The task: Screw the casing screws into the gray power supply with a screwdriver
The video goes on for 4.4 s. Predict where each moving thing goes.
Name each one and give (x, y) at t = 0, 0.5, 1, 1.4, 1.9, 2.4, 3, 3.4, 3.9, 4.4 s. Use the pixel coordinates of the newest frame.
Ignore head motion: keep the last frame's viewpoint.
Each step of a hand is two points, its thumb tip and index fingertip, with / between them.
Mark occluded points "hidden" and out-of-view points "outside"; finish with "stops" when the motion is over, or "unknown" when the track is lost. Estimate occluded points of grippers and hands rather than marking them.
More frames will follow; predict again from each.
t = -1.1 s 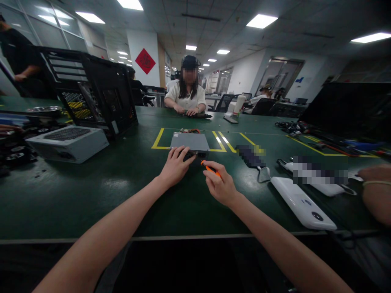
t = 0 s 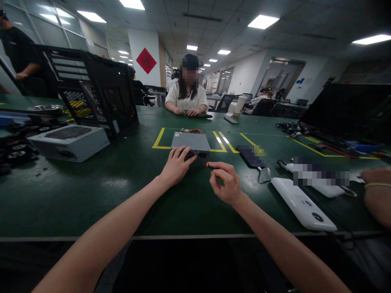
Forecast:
orange and black screwdriver: (211, 166) (209, 167) (210, 167) (209, 167) (208, 168) (208, 169) (208, 169) (230, 167) (257, 166) (251, 173)
left hand: (187, 163)/(197, 156) (187, 164)/(197, 156) (188, 163)/(197, 157) (188, 164)/(197, 156) (188, 164)/(197, 157) (188, 164)/(197, 157) (188, 164)/(198, 156) (187, 163)/(197, 156) (182, 166)/(186, 166) (183, 175)/(186, 177)
right hand: (212, 176)/(211, 172) (209, 176)/(205, 173) (209, 176)/(204, 173) (208, 176)/(204, 172) (207, 177)/(203, 173) (207, 177)/(205, 172) (209, 176)/(206, 169) (229, 171)/(231, 168) (252, 160)/(254, 158) (258, 157)/(252, 161)

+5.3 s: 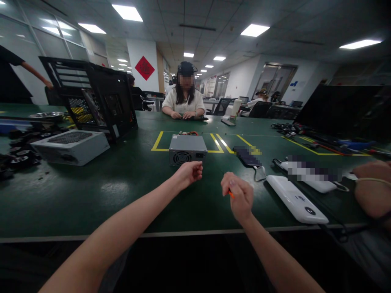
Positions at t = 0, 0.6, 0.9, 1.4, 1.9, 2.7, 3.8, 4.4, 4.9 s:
orange and black screwdriver: (231, 194) (210, 210) (207, 213) (204, 212) (204, 212) (201, 201) (204, 193) (212, 180) (213, 179)
small casing screw: hidden (204, 172) (204, 172) (204, 173) (205, 174) (200, 166) (199, 160) (206, 157) (206, 157)
left hand: (201, 163)/(201, 167) (204, 170)/(204, 174) (203, 170)/(203, 174) (205, 171)/(204, 176) (207, 173)/(204, 178) (201, 164)/(201, 169) (199, 159)/(199, 164) (193, 161)/(199, 164) (194, 161)/(199, 165)
right hand: (230, 181)/(226, 196) (202, 230)/(206, 236) (196, 241)/(205, 244) (191, 243)/(202, 245) (192, 242)/(202, 244) (189, 221)/(193, 218) (200, 193)/(202, 186) (209, 179)/(212, 174) (210, 177)/(211, 173)

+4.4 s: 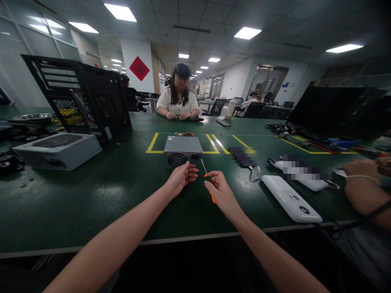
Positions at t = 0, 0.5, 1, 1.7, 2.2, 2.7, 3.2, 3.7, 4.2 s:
orange and black screwdriver: (208, 182) (208, 181) (214, 172) (209, 163) (212, 165) (209, 168) stops
left hand: (189, 163)/(195, 166) (190, 163)/(195, 166) (193, 165)/(194, 168) (183, 164)/(187, 160) stops
right hand: (205, 181)/(207, 176) (205, 179)/(207, 175) (215, 175)/(218, 169) (208, 168)/(205, 164) (212, 171)/(212, 167) (209, 176)/(208, 172) (211, 173)/(211, 168) stops

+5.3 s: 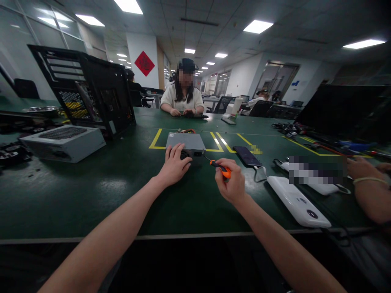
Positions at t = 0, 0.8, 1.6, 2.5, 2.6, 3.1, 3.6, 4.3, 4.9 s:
orange and black screwdriver: (218, 166) (213, 172) (214, 171) (213, 167) stops
left hand: (189, 164)/(192, 160) (189, 164)/(192, 160) (189, 163)/(192, 159) (189, 164)/(192, 159) (189, 164)/(192, 159) (193, 163)/(197, 156) (193, 162)/(196, 155) (197, 167)/(203, 159) (197, 166)/(204, 158)
right hand: (216, 172)/(218, 166) (211, 178)/(209, 174) (211, 173)/(213, 169) (214, 174)/(211, 170) (214, 173)/(212, 170) (212, 175)/(208, 173) (215, 174)/(213, 168) (212, 175)/(207, 171) (214, 174)/(210, 170)

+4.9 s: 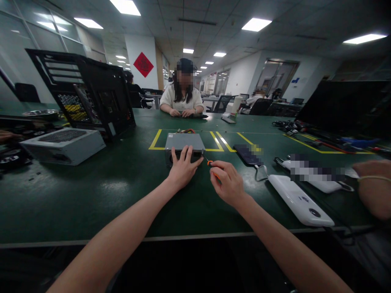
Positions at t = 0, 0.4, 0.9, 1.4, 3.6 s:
gray power supply with colored wires: (185, 147) (185, 147) (185, 147) (185, 147) (178, 168)
orange and black screwdriver: (213, 167) (212, 170) (212, 170) (214, 175) (205, 158)
left hand: (197, 166)/(203, 158) (196, 167)/(204, 158) (195, 167)/(203, 157) (195, 167)/(203, 157) (190, 205)/(185, 179)
right hand: (213, 174)/(209, 170) (212, 176)/(208, 172) (212, 176)/(210, 172) (208, 179)/(211, 181) (200, 150)/(196, 150)

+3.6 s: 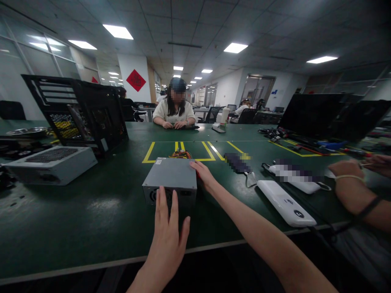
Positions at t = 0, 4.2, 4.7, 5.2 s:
gray power supply with colored wires: (171, 181) (111, 210) (176, 139) (182, 160)
orange and black screwdriver: (197, 169) (153, 206) (183, 169) (199, 150)
right hand: (191, 162)/(188, 161) (133, 216)/(148, 186) unknown

